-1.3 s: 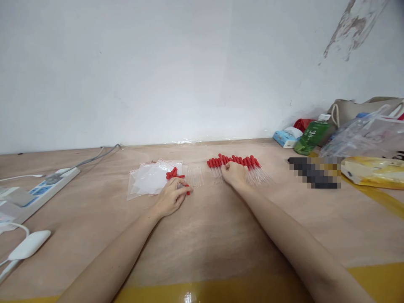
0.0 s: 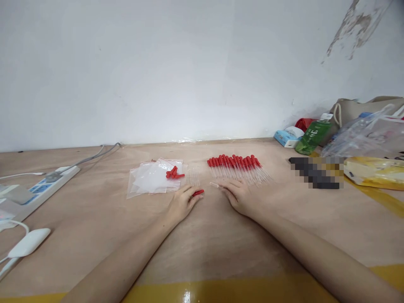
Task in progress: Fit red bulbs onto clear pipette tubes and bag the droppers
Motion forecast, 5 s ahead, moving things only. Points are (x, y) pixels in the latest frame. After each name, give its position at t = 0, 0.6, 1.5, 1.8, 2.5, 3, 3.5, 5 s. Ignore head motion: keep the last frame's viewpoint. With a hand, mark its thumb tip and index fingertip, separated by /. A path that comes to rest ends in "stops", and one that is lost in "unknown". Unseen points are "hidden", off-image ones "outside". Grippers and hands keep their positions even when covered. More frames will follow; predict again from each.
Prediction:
red rubber bulb: (198, 193) (199, 192) (202, 199) (210, 180) (219, 159) hidden hidden hidden
clear pipette tube: (217, 185) (213, 193) (212, 199) (221, 186) (222, 169) hidden hidden hidden
red rubber bulb: hidden hidden hidden hidden hidden (184, 175) (188, 175) (199, 195)
clear pipette tube: hidden hidden hidden hidden hidden hidden (203, 174) (216, 192)
left hand: (202, 195)/(203, 191) (203, 193)/(203, 192) (206, 201)/(208, 201) (201, 196)/(202, 189) (186, 181)/(188, 173) (184, 175)/(188, 169) (190, 177)/(192, 173) (203, 195)/(204, 195)
right hand: (224, 189)/(218, 185) (218, 196)/(212, 194) (216, 198)/(214, 202) (225, 186)/(223, 190) (222, 168)/(224, 172) (200, 175)/(203, 177) (206, 173)/(207, 175) (223, 195)/(218, 194)

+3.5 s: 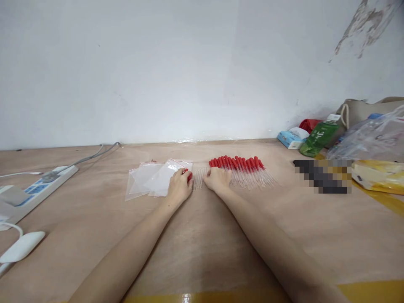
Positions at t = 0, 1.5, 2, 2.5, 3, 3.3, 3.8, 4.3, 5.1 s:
red rubber bulb: (189, 177) (200, 199) (202, 196) (204, 201) (205, 207) (206, 202) (235, 162) hidden hidden
clear pipette tube: (205, 176) (218, 196) (216, 197) (217, 200) (216, 206) (216, 202) (234, 176) hidden hidden
left hand: (191, 179)/(193, 175) (204, 199)/(205, 198) (205, 198)/(207, 197) (208, 203)/(210, 203) (210, 208)/(212, 210) (208, 204)/(212, 197) (217, 196)/(219, 179) (192, 181)/(191, 172) (186, 178)/(188, 178)
right hand: (208, 175)/(209, 177) (225, 199)/(221, 197) (222, 201)/(218, 199) (224, 200)/(218, 201) (220, 204)/(221, 210) (222, 202)/(224, 208) (232, 175)/(230, 177) (212, 171)/(213, 176) (198, 175)/(203, 179)

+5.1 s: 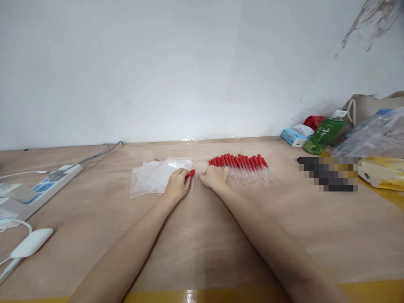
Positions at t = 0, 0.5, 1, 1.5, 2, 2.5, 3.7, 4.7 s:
red rubber bulb: (190, 174) (188, 171) (209, 188) (207, 192) (208, 202) (208, 205) (214, 161) hidden
clear pipette tube: (201, 178) (208, 170) (229, 183) (221, 193) (220, 201) (220, 204) (217, 170) hidden
left hand: (189, 176)/(191, 176) (188, 174)/(188, 174) (209, 192)/(209, 184) (211, 197)/(211, 190) (212, 202)/(214, 203) (215, 207)/(214, 206) (189, 183)/(189, 177) (193, 175)/(193, 173)
right hand: (201, 173)/(206, 177) (210, 168)/(211, 175) (235, 188)/(229, 185) (228, 198)/(223, 197) (228, 202)/(221, 203) (226, 204)/(222, 207) (217, 166)/(221, 170) (214, 180)/(216, 181)

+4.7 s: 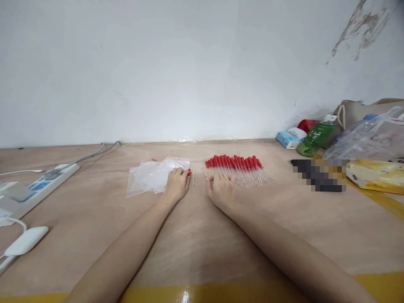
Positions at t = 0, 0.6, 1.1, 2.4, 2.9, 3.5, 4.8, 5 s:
red rubber bulb: (189, 174) (201, 195) (200, 193) (202, 202) (214, 167) (213, 163) hidden hidden
clear pipette tube: (205, 173) (218, 192) (214, 195) (211, 202) (220, 177) (216, 171) hidden hidden
clear pipette tube: hidden hidden hidden hidden hidden hidden (197, 177) (216, 179)
left hand: (189, 176)/(190, 173) (205, 198)/(205, 196) (203, 196)/(205, 194) (207, 203)/(209, 204) (190, 185)/(189, 180) (190, 187)/(190, 185) (190, 187)/(186, 189) (187, 180)/(187, 177)
right hand: (209, 180)/(212, 182) (224, 195)/(219, 193) (220, 200)/(215, 198) (216, 201)/(216, 207) (222, 178)/(223, 185) (213, 167)/(217, 172) (200, 172)/(203, 174) (218, 181)/(219, 183)

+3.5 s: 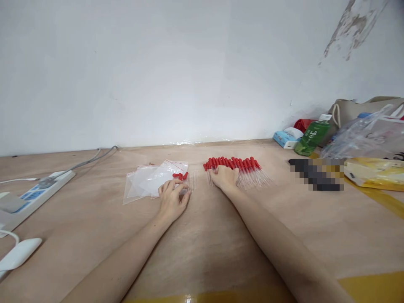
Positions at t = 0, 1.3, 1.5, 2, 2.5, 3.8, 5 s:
red rubber bulb: hidden hidden hidden (186, 173) (202, 193) (201, 205) (206, 164)
clear pipette tube: hidden (195, 180) (215, 182) (224, 185) (217, 192) (212, 204) (210, 172)
left hand: (188, 191)/(188, 189) (188, 191)/(184, 194) (185, 184)/(185, 181) (186, 173)/(185, 175) (200, 199)/(201, 190) (206, 207)/(208, 209) (196, 197)/(198, 197)
right hand: (212, 170)/(216, 175) (199, 175)/(201, 177) (217, 184)/(218, 186) (227, 187)/(225, 184) (224, 195)/(218, 194) (218, 203)/(214, 205) (210, 171)/(210, 175)

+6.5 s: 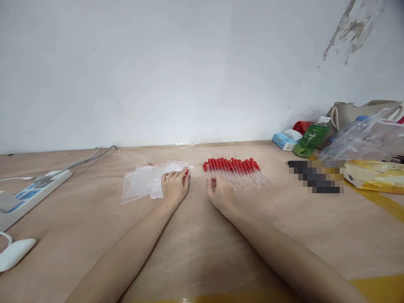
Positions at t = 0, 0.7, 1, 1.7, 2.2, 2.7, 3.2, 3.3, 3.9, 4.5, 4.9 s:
red rubber bulb: (186, 174) (199, 192) (199, 191) (200, 201) (203, 203) (210, 174) (197, 168) stops
clear pipette tube: (208, 176) (213, 192) (213, 193) (215, 202) (215, 202) (219, 185) (198, 177) (199, 177) (197, 180) stops
red rubber bulb: hidden (186, 178) (186, 178) (186, 178) (186, 178) (187, 177) (183, 179) (183, 179) (187, 184) (197, 194) (197, 195)
clear pipette tube: hidden hidden hidden hidden hidden hidden hidden hidden (200, 180) (212, 194) (211, 198)
left hand: (187, 175)/(188, 168) (200, 191)/(200, 189) (200, 191)/(202, 191) (205, 203)/(205, 203) (206, 205)/(207, 204) (185, 184)/(189, 176) (186, 186)/(189, 183) (186, 186)/(188, 183) (186, 189)/(189, 186) (200, 197)/(202, 193) (200, 197)/(203, 194)
right hand: (211, 179)/(211, 182) (220, 196)/(216, 195) (219, 197)/(216, 197) (221, 201)/(218, 204) (219, 201)/(218, 205) (218, 183)/(218, 190) (199, 173)/(201, 177) (199, 175)/(202, 178) (203, 179)/(203, 180) (220, 200)/(213, 198) (218, 203)/(214, 202)

